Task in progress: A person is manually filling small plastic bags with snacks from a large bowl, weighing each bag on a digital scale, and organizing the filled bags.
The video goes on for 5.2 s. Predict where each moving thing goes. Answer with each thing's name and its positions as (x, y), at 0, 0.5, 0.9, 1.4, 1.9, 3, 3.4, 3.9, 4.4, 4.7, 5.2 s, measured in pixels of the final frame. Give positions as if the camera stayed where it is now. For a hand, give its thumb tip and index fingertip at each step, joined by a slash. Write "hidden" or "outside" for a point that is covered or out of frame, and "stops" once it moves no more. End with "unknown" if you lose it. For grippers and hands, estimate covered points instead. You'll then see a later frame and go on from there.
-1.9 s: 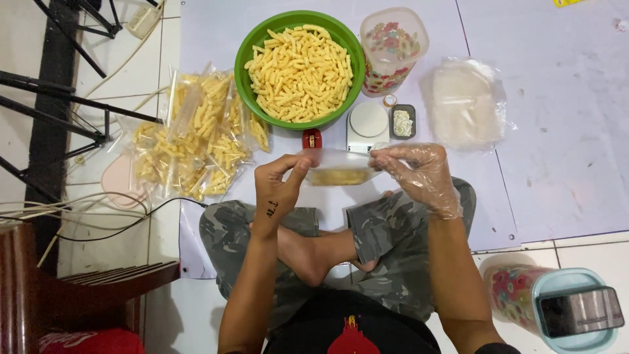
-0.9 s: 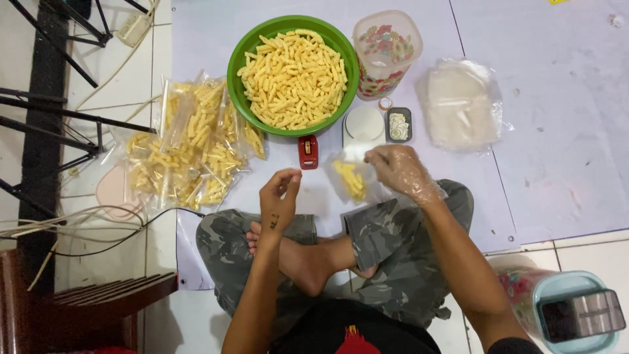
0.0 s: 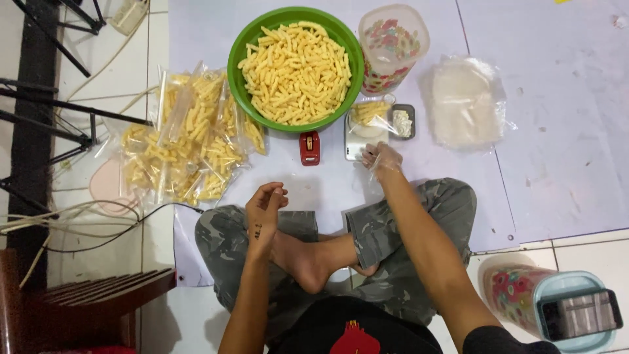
small clear bag of yellow snacks: (371, 112) (371, 112) (362, 167) (329, 183) (336, 176) (342, 218) (291, 180) (317, 192) (319, 186) (329, 193) (333, 202)
left hand: (278, 190)/(282, 186) (283, 191)/(287, 186) (321, 190)/(315, 177) (357, 199)/(345, 202) (342, 195)/(341, 198) (337, 200)/(337, 211) (324, 176)/(309, 209) (328, 186)/(324, 219) (329, 194)/(331, 207) (312, 200)/(309, 218) (330, 186)/(293, 173)
right hand: (381, 143)/(375, 146) (382, 145)/(373, 148) (368, 147)/(372, 150) (333, 183)/(358, 193) (335, 160)/(340, 194) (342, 182)/(329, 188) (326, 210)/(322, 189) (337, 190)/(326, 189) (340, 186)/(336, 183) (343, 186)/(343, 183) (338, 193)/(340, 189)

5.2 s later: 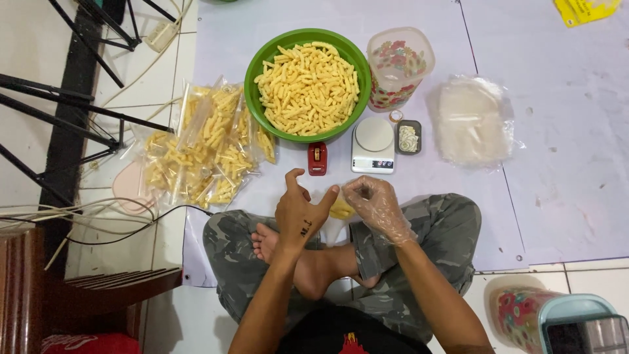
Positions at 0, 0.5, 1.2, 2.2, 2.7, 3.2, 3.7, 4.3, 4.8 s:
small clear bag of yellow snacks: (338, 204) (337, 191) (289, 185) (337, 193) (335, 170) (335, 177) (331, 178) (336, 176) (350, 175)
left hand: (334, 186)/(301, 174) (339, 194)/(318, 169) (318, 182)/(328, 178) (322, 177)/(332, 174) (317, 175)/(328, 168) (316, 178)/(326, 171) (314, 181)/(324, 173) (318, 176)/(327, 164) (336, 159)/(349, 148)
right hand: (343, 195)/(345, 192) (345, 183)/(350, 184) (337, 192)/(341, 183) (425, 139)/(421, 139) (426, 139)/(423, 140) (416, 137)/(412, 132) (413, 139)/(415, 135) (423, 124)/(424, 120) (358, 170)/(362, 168)

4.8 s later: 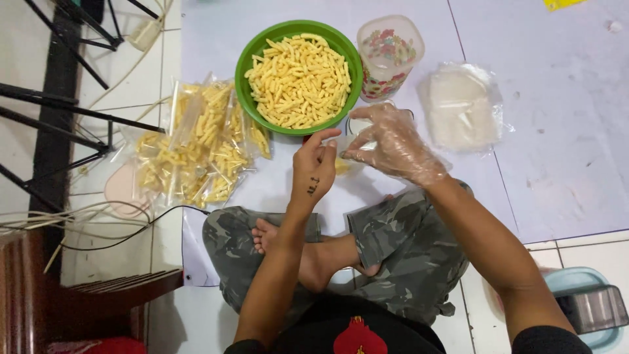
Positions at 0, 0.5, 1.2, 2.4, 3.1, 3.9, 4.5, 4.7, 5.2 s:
small clear bag of yellow snacks: (344, 160) (349, 180) (355, 167) (338, 148) (350, 159) (345, 178) (337, 176) (336, 178) (331, 172)
small white sachet with round mark: hidden hidden (376, 184) hidden hidden hidden (345, 190) (344, 195) (335, 193)
left hand: (329, 145)/(341, 134) (338, 169)/(325, 137) (345, 193)/(348, 175) (355, 176)/(346, 156) (352, 191)/(352, 164) (354, 213)/(338, 159) (329, 181)/(331, 160) (316, 177)/(330, 161) (293, 169)/(304, 169)
right hand: (351, 155)/(355, 153) (370, 160)/(346, 149) (414, 158)/(382, 161) (355, 158)/(356, 150) (366, 164)/(349, 153) (363, 158)/(344, 159) (355, 159)/(352, 154) (365, 158)/(356, 154) (371, 156)/(354, 161)

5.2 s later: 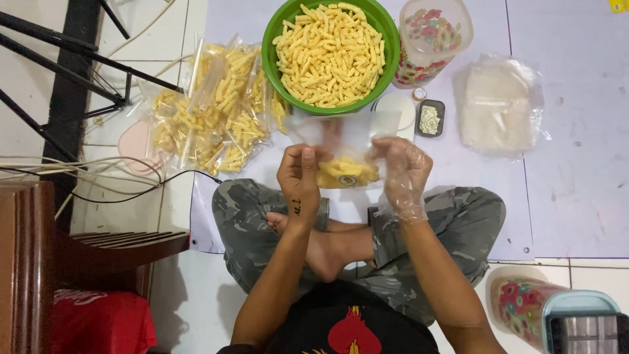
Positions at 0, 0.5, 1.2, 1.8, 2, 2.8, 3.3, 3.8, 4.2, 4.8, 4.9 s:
small clear bag of yellow snacks: (346, 157) (353, 149) (357, 156) (357, 164) (357, 177) (360, 170) (366, 173) (376, 173) (375, 158) (368, 170) (368, 166)
small white sachet with round mark: (348, 180) (356, 177) (360, 180) (360, 193) (360, 197) (363, 188) (368, 197) hidden hidden hidden hidden
left hand: (306, 148)/(317, 151) (316, 136)/(327, 138) (317, 136)/(327, 131) (328, 150)/(334, 139) (323, 149)/(332, 141) (331, 155)/(331, 128) (310, 149)/(335, 140) (352, 153)/(360, 145) (363, 165)/(364, 130) (357, 148)/(357, 151) (355, 147)/(358, 149)
right hand: (394, 144)/(373, 148) (404, 136)/(386, 148) (400, 136)/(392, 143) (396, 147)/(386, 138) (403, 155)/(398, 145) (405, 146)/(404, 136) (411, 145)/(410, 135) (399, 156)/(398, 135) (409, 141)/(405, 131) (401, 160)/(398, 139) (401, 157)/(400, 143)

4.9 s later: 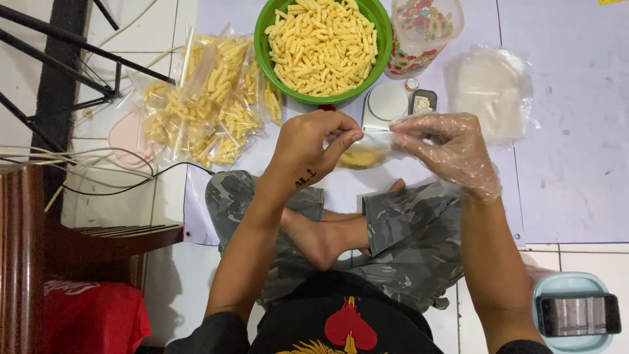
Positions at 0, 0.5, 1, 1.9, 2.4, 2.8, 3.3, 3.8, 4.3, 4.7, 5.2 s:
small clear bag of yellow snacks: (367, 150) (366, 152) (361, 157) (360, 154) (354, 155) (366, 167) (372, 168) (373, 159) (378, 152) (379, 158) (374, 158)
small white sachet with round mark: hidden (366, 169) (361, 175) (356, 172) (362, 177) (368, 181) (374, 185) (374, 176) hidden hidden hidden
left hand: (355, 131)/(357, 133) (335, 131)/(352, 128) (339, 137)/(347, 132) (345, 135)/(346, 110) (345, 142)/(343, 135) (364, 157)/(365, 126) (352, 135)/(359, 135) (343, 128)/(358, 121) (368, 157)/(372, 126) (368, 142)/(359, 153) (359, 144)/(357, 145)
right hand: (399, 142)/(398, 128) (416, 131)/(410, 122) (401, 138)/(403, 125) (401, 147)/(401, 124) (387, 156)/(390, 137) (375, 150)/(370, 147) (398, 150)/(389, 147) (425, 144)/(419, 135) (410, 148)/(410, 135) (411, 137)/(408, 134) (407, 141)/(403, 146)

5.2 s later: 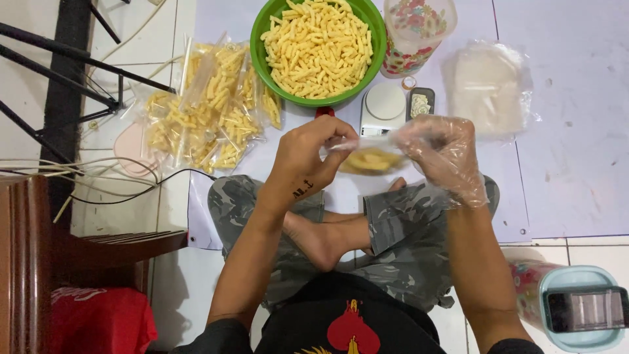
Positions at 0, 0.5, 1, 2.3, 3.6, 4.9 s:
small clear bag of yellow snacks: (370, 156) (360, 156) (357, 162) (354, 160) (356, 151) (360, 145)
left hand: (354, 143)/(352, 144) (334, 133)/(345, 124) (320, 134)/(340, 131) (334, 139)/(341, 132) (329, 140)/(334, 130) (320, 123)/(332, 116)
right hand: (402, 138)/(399, 144) (401, 130)/(399, 122) (404, 135)/(400, 131) (394, 145)/(394, 138) (398, 138)/(395, 126) (405, 125)/(402, 120)

